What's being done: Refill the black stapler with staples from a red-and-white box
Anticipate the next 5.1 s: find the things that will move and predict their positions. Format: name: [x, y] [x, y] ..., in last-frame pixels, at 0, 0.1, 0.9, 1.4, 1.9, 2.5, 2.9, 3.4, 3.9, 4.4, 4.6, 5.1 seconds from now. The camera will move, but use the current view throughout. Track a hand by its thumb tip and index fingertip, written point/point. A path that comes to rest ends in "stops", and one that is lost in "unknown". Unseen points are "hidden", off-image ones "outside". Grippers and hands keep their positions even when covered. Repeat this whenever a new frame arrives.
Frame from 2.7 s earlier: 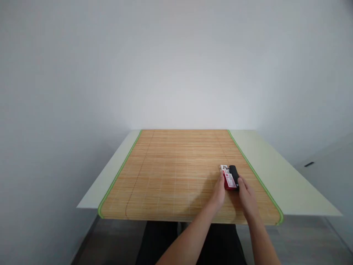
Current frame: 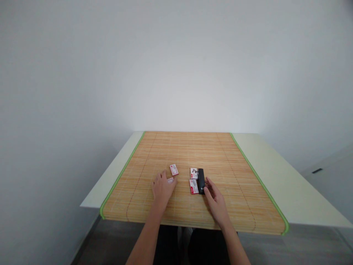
black stapler: [201, 180] [201, 180] [201, 180] [202, 180] [196, 176] [195, 176] [192, 174] [198, 175] [202, 176] stops
small white box with black picture: [194, 173] [194, 173] [184, 165] stops
left hand: [176, 176]/[166, 171] [175, 176]/[166, 171] [186, 169]/[184, 160] [197, 193]/[199, 180] [190, 185]/[194, 183] [192, 189]/[193, 184] [186, 185]/[190, 180] [184, 185]/[189, 179] [182, 185]/[187, 179] [198, 203]/[192, 193] [194, 199]/[192, 191] [188, 199]/[189, 189]
right hand: [206, 188]/[207, 179] [206, 189]/[207, 178] [201, 190]/[205, 179] [202, 190]/[204, 180] [204, 183]/[200, 175] [202, 180]/[197, 172] [188, 178]/[186, 172] [211, 171]/[209, 164] [223, 177]/[220, 171] [213, 189]/[210, 183] [202, 192]/[199, 185] [201, 197]/[200, 194]

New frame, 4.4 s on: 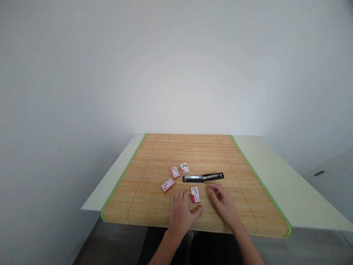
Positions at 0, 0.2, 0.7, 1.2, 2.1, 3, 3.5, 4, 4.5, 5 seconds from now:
left hand: [199, 206]/[193, 195] [196, 202]/[193, 194] [189, 202]/[190, 191] [189, 203]/[190, 191] [184, 202]/[183, 193] [185, 190]/[187, 180] stops
right hand: [214, 191]/[211, 186] [204, 195]/[200, 187] [203, 199]/[201, 196] [202, 200]/[199, 190] [206, 200]/[203, 191] [192, 183]/[191, 178] [193, 183]/[191, 179] [192, 184]/[191, 179] [191, 179]/[191, 177] [192, 175]/[191, 177]

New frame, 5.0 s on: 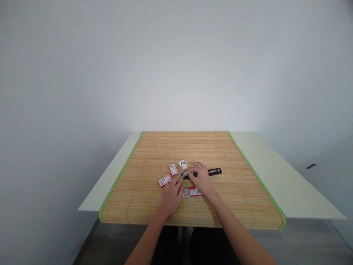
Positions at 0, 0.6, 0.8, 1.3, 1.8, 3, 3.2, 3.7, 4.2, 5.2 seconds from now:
silver strip of staples: [186, 173] [196, 190] [197, 191] [197, 190] [189, 190] [186, 192] [186, 193] hidden hidden hidden
left hand: [183, 187]/[186, 177] [183, 187]/[186, 177] [183, 188]/[185, 177] [181, 198]/[184, 190] [181, 199]/[184, 190] [181, 198]/[184, 190] [180, 199]/[182, 190] [185, 199]/[186, 191] [188, 200]/[188, 190] [187, 191]/[189, 180]
right hand: [190, 172]/[189, 174] [201, 189]/[200, 191] [203, 189]/[202, 190] [202, 192]/[199, 189] [192, 191]/[190, 188] [195, 196]/[193, 186] [205, 199]/[202, 187] [203, 197]/[199, 189] [202, 198]/[197, 188] [215, 173]/[213, 167]

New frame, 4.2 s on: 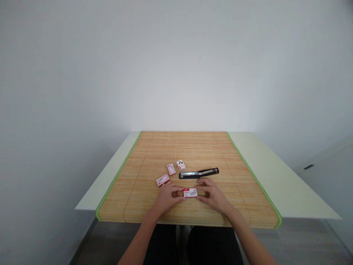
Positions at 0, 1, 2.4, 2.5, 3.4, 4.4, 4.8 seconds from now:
black stapler: [199, 174] [198, 174] [192, 176] [193, 176] [192, 176] [193, 176] [181, 181]
red-and-white staple box with sliding tray: [190, 193] [190, 193] [190, 193] [190, 193] [190, 193] [160, 184] [150, 180]
small red-and-white staple box: [171, 169] [171, 169] hidden hidden [157, 167] [159, 173] [157, 174]
small white box with black picture: [181, 165] [181, 165] [180, 163] [178, 164] [153, 163] stops
left hand: [185, 199]/[186, 190] [184, 191]/[186, 180] [181, 175]/[186, 166] [180, 174]/[184, 166] [157, 168]/[158, 162] [161, 174]/[158, 176] [156, 179]/[155, 176]
right hand: [199, 198]/[195, 187] [212, 173]/[210, 167] [197, 179]/[195, 172] [197, 179]/[195, 172] [197, 179]/[195, 172] [197, 179]/[195, 172] [182, 196]/[181, 175]

